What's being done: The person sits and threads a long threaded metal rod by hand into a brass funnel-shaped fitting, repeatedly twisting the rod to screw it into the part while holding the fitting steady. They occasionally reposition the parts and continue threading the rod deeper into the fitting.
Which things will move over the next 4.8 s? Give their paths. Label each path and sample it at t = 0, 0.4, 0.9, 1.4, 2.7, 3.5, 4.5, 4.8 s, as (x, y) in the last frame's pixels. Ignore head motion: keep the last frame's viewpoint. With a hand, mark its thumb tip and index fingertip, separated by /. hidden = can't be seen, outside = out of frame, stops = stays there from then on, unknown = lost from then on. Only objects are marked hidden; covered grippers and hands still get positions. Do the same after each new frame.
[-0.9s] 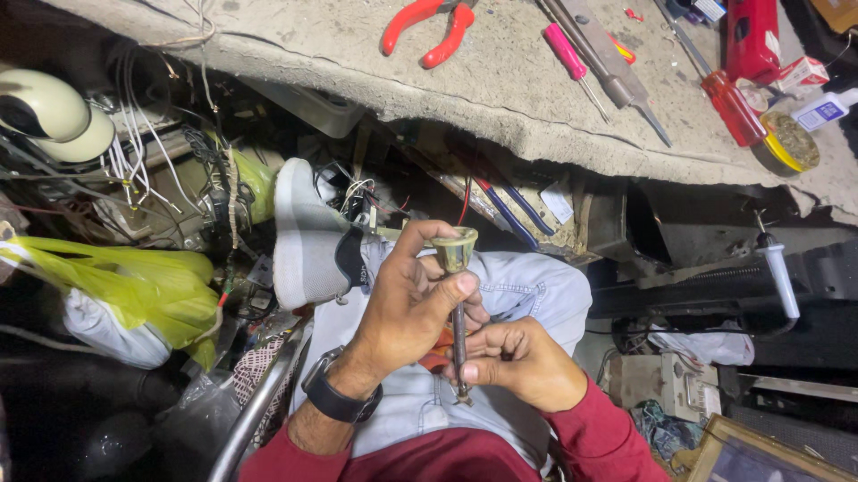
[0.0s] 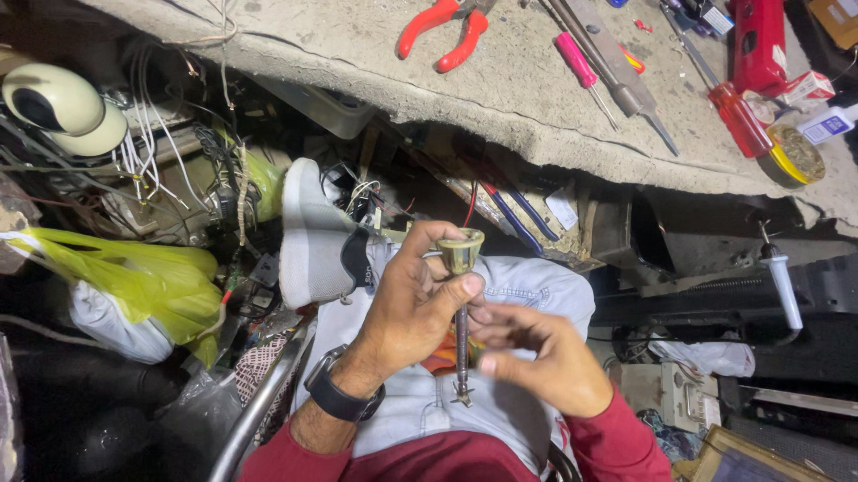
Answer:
left hand: (479, 280)/(467, 239) (479, 286)/(471, 251) (474, 288)/(469, 254) (478, 277)/(467, 239) (487, 293)/(482, 259) (475, 284)/(466, 244) (479, 282)/(471, 243) (479, 277)/(466, 232)
right hand: (484, 362)/(474, 315) (485, 273)/(491, 237) (478, 266)/(482, 247) (494, 338)/(470, 322) (492, 280)/(496, 256) (477, 394)/(449, 384) (478, 391)/(479, 327) (471, 386)/(466, 369)

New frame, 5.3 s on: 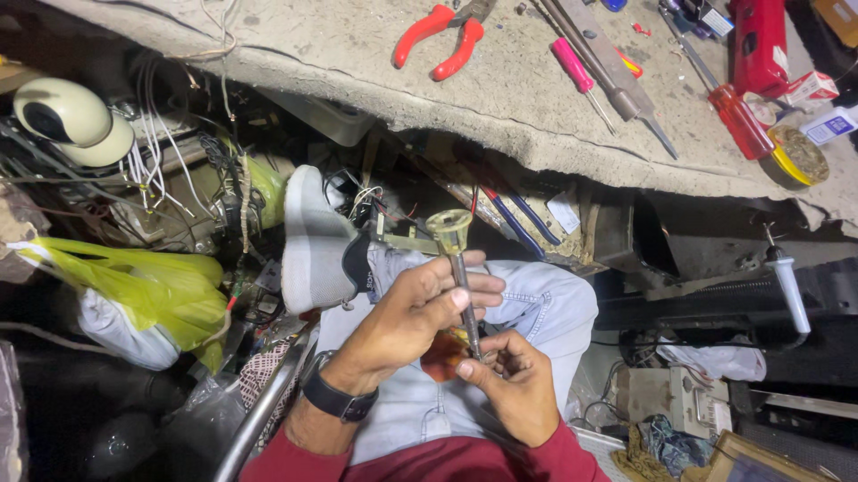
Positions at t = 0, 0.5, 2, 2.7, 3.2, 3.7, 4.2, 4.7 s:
metal rod with brass funnel-shaped fitting: (463, 288) (458, 291) (449, 296) (454, 292) (431, 305) (448, 304) (452, 304) (460, 306)
left hand: (468, 292)/(481, 257) (480, 295)/(456, 281) (445, 281)/(443, 264) (456, 298)/(459, 262) (441, 277)/(442, 252) (461, 303)/(454, 283) (456, 305)/(452, 289) (465, 309)/(462, 292)
right hand: (465, 368)/(475, 352) (458, 377)/(470, 362) (501, 357)/(488, 348) (479, 369)/(500, 352) (473, 375)/(495, 357) (484, 380)/(501, 359) (507, 375)/(499, 360) (526, 367)/(501, 367)

